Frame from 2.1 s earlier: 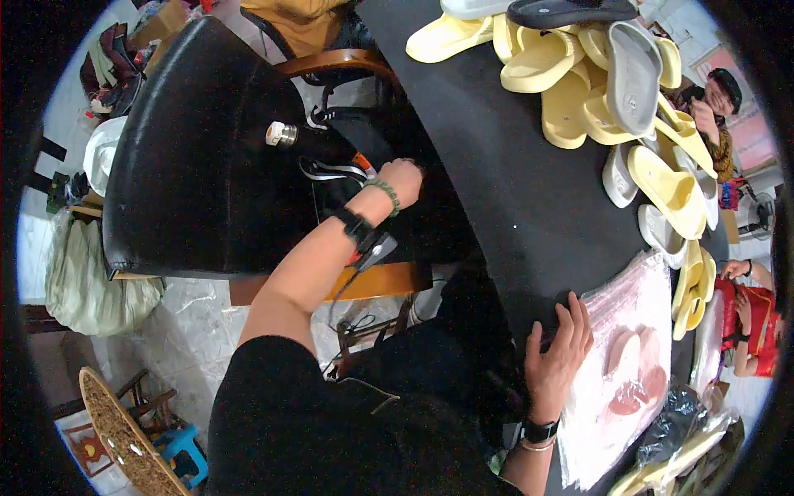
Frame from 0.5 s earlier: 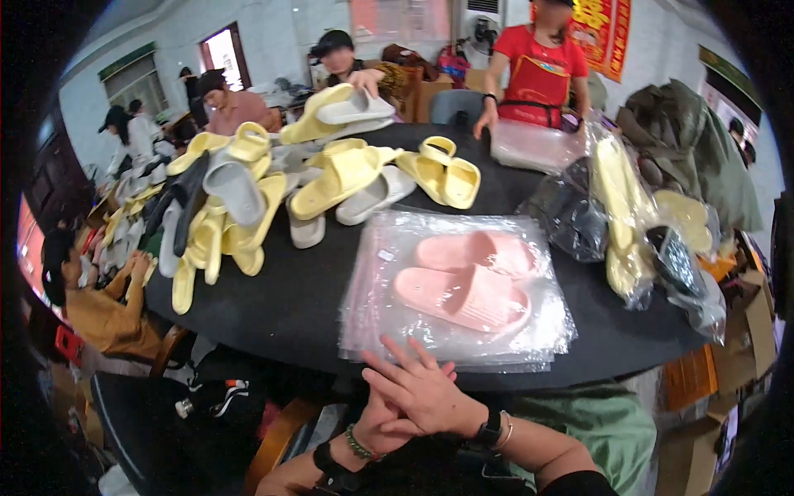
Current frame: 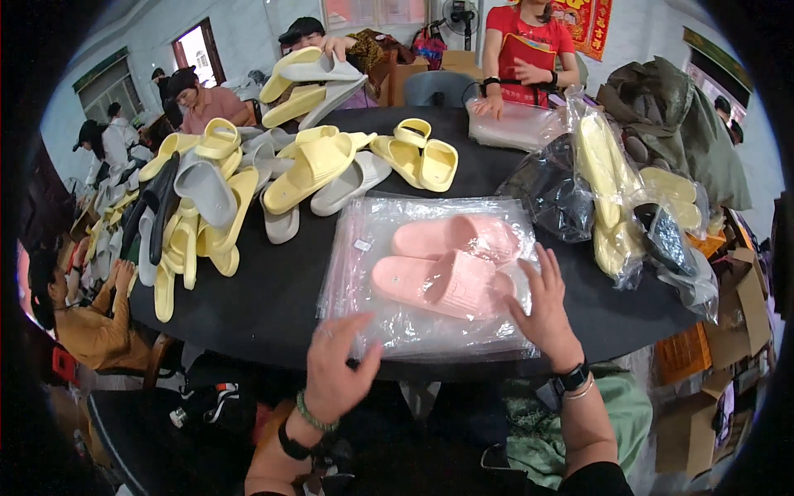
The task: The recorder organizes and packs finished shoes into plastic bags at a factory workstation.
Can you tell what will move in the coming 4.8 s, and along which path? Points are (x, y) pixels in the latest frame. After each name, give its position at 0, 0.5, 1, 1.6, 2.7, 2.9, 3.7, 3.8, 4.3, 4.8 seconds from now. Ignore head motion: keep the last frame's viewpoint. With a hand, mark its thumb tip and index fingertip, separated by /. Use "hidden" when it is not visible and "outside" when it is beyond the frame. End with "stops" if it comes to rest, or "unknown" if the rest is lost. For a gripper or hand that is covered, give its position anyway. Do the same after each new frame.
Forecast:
clear plastic bag: (431, 277) (431, 277) (431, 277) (428, 275) (432, 271) (431, 278) (446, 275) (446, 275) (431, 273) (423, 277)
left hand: (379, 352)/(373, 317) (370, 312)/(354, 290) (402, 297)/(385, 282) (398, 291)/(377, 276) (412, 199)/(417, 201) (398, 221)/(401, 224) (374, 294)/(379, 281) (372, 297)/(378, 282) (355, 276)/(372, 266) (433, 269)/(454, 240)
right hand: (509, 302)/(522, 263) (509, 314)/(522, 283) (526, 316)/(535, 285) (529, 313)/(536, 284) (520, 316)/(529, 286) (512, 325)/(523, 294) (513, 254)/(522, 229) (507, 259)/(517, 236) (509, 258)/(517, 231) (517, 258)/(522, 234)

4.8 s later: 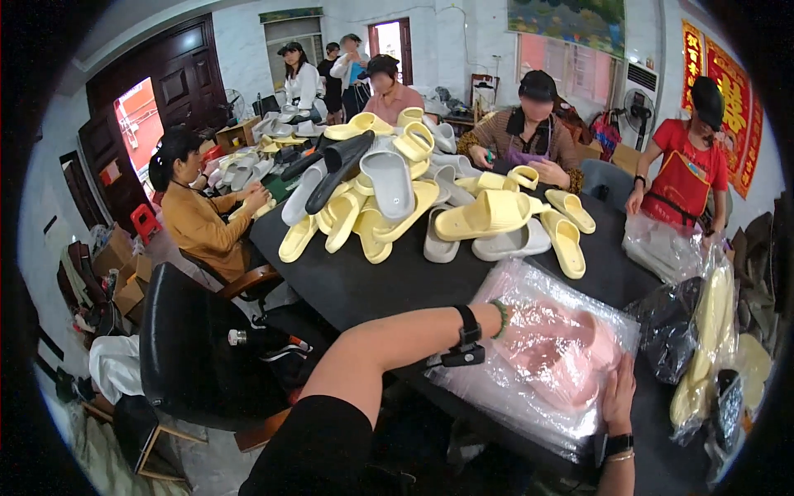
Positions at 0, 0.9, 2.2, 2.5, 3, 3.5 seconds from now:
pair of pink slippers: (564, 352) (500, 323) (525, 332) (503, 319) (502, 319) (596, 350)
left hand: (551, 351)/(578, 335) (491, 319)/(499, 315) (524, 322)/(518, 318) (502, 306)/(496, 301) (504, 306)/(495, 301) (594, 336)/(592, 334)
right hand: (613, 374)/(626, 355) (604, 375)/(621, 357) (604, 376)/(623, 357) (605, 374)/(624, 356) (574, 417)/(604, 394) (575, 414)/(604, 394)

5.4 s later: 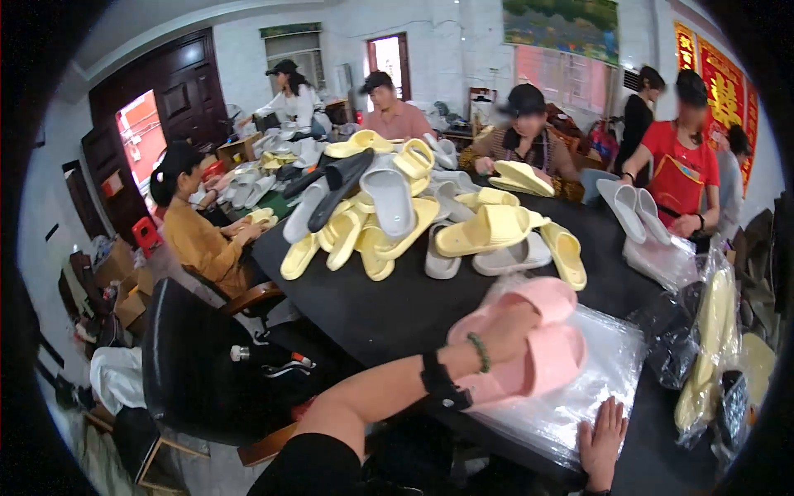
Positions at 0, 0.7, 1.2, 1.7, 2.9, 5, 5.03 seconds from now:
pair of pink slippers: (521, 340) (492, 341) (490, 339) (502, 341) (369, 150) (328, 158) (328, 158)
left hand: (529, 333)/(529, 330) (490, 347)/(493, 315) (488, 395)/(485, 349) (484, 393)/(481, 354) (389, 180)/(376, 166) (507, 400)/(512, 369) (507, 400)/(512, 369)
right hand: (585, 429)/(608, 405) (584, 425)/(607, 402) (584, 426)/(606, 403) (582, 425)/(605, 403) (582, 432)/(607, 408) (600, 427)/(626, 400) (601, 427)/(626, 401)

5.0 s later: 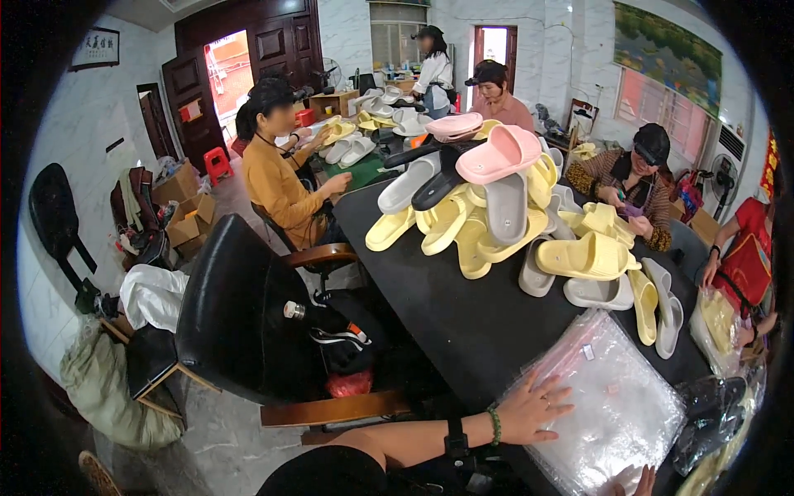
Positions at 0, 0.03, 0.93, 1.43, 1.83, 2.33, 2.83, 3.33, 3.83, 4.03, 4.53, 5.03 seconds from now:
left hand: (555, 436)/(569, 406) (555, 436)/(569, 406) (553, 437)/(569, 406) (546, 366)/(551, 332) (465, 268)/(454, 255) (434, 221)/(380, 183) (429, 210)/(373, 176) (539, 365)/(544, 343) (550, 438)/(558, 422) stops
right hand: (616, 485)/(647, 467) (617, 486)/(646, 467) (603, 467)/(625, 452) (601, 465)/(621, 454) (602, 465)/(616, 456) (602, 464)/(616, 455) (601, 465)/(614, 457) (605, 466)/(617, 458) (602, 466)/(613, 458) (603, 465)/(614, 457) stops

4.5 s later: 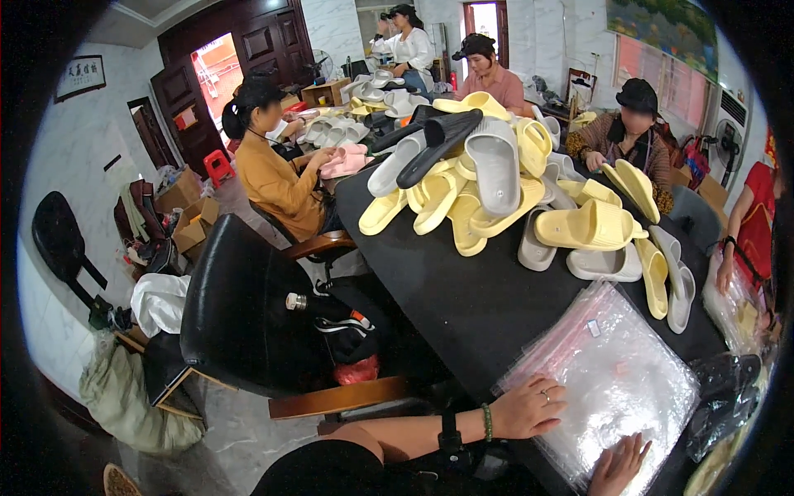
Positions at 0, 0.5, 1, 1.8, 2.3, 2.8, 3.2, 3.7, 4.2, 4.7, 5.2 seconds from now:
right hand: (614, 451)/(630, 439) (613, 451)/(630, 438) (614, 451)/(631, 437) (614, 451)/(628, 441) (612, 451)/(626, 442) (612, 451)/(627, 441) (613, 450)/(627, 440) (604, 458)/(625, 442) (654, 469)/(672, 455) (713, 427)/(718, 443) (715, 421)/(716, 421)

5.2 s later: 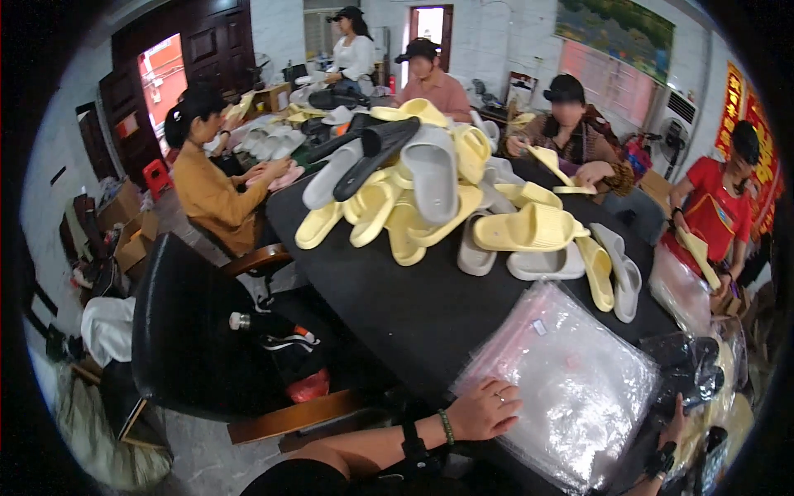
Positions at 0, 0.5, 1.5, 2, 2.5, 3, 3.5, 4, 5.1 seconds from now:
bagged pair of black slippers: (682, 372) (716, 356) (556, 375) (563, 375) (568, 379) (576, 379) (573, 374) (576, 384) (579, 391)
right hand: (680, 396)/(680, 396) (713, 378)/(713, 374) (632, 374)/(655, 336) (592, 432)/(609, 424) (558, 454)/(597, 429) (605, 448)/(626, 428) (591, 460)/(612, 444) (613, 458)/(630, 440) (616, 459)/(627, 447)

